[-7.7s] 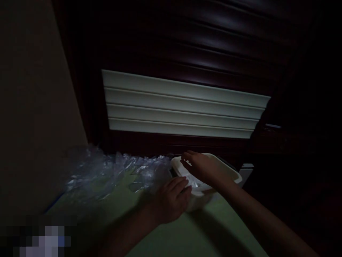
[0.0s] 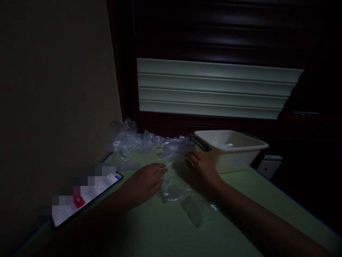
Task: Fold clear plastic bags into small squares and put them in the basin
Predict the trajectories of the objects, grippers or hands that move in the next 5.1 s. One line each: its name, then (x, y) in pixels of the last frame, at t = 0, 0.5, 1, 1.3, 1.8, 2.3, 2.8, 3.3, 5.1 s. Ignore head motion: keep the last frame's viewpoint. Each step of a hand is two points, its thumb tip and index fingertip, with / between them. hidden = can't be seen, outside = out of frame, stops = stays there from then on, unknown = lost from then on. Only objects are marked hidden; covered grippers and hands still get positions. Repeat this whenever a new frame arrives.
clear plastic glove-shaped bag: (179, 186) (177, 188) (175, 194) (174, 197) (174, 197) (173, 189) (172, 192) (171, 184) (166, 189)
left hand: (161, 180)/(167, 173) (162, 181)/(166, 176) (161, 180)/(166, 179) (162, 194)/(164, 177) (147, 211)/(159, 179) (159, 205)/(155, 174) (153, 187)/(156, 177) (142, 194)/(155, 199) (138, 211)/(153, 210)
right hand: (186, 163)/(183, 159) (175, 186)/(170, 186) (180, 231)/(184, 238) (183, 182)/(179, 182) (191, 183)/(187, 172) (187, 188)/(182, 183) (197, 181)/(189, 173) (164, 239)/(167, 229) (164, 227)/(162, 236)

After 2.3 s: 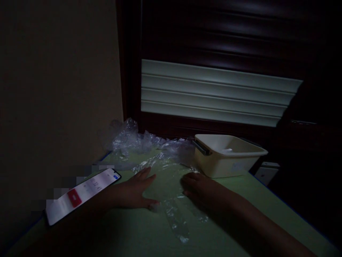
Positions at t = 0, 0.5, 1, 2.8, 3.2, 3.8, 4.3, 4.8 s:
clear plastic glove-shaped bag: (171, 191) (170, 194) (170, 187) (165, 191) (166, 189) (164, 189) stops
left hand: (156, 207)/(154, 175) (151, 188)/(154, 179) (140, 195)/(153, 201) (136, 213)/(151, 213) (149, 213)/(150, 216) (152, 212)/(152, 212) (152, 207)/(147, 211) (153, 210)/(158, 198)
right hand: (185, 191)/(181, 185) (196, 184)/(188, 176) (161, 243)/(164, 232) (162, 230)/(159, 240) (164, 209)/(160, 218) (168, 203)/(165, 207) (167, 196)/(171, 194) (174, 201)/(179, 196)

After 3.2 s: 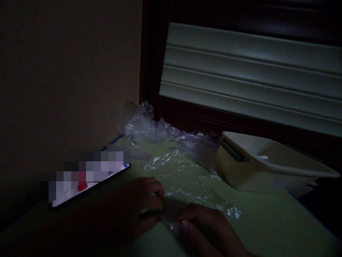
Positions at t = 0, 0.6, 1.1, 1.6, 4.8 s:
left hand: (156, 214)/(158, 219) (161, 216)/(161, 217) (161, 208)/(154, 212) (161, 211)/(169, 199) (176, 253)/(173, 246)
right hand: (179, 224)/(172, 231) (185, 216)/(181, 223) (182, 201)/(187, 201) (187, 206)/(194, 203) (187, 202)/(182, 206)

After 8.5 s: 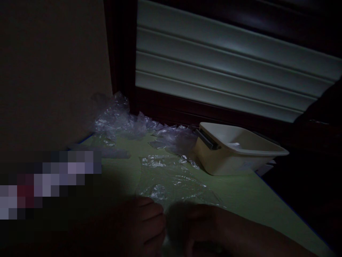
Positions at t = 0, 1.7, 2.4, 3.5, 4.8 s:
clear plastic glove-shaped bag: (172, 194) (170, 191) (171, 191) (169, 187) (165, 187)
right hand: (189, 255)/outside (176, 213)/(171, 217) (180, 204)/(171, 202) (185, 239)/(171, 237) (183, 211)/(181, 211)

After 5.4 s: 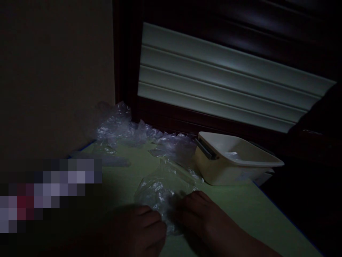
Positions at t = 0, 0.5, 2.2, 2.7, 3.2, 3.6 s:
clear plastic glove-shaped bag: (166, 196) (166, 197) (177, 197) stops
left hand: (164, 245)/(162, 250) (165, 248)/(164, 241) unknown
right hand: (177, 219)/(176, 226) (180, 222)/(174, 224) (210, 214)/(195, 212) (213, 217)/(199, 221) (217, 238)/(213, 248) (209, 225)/(204, 225)

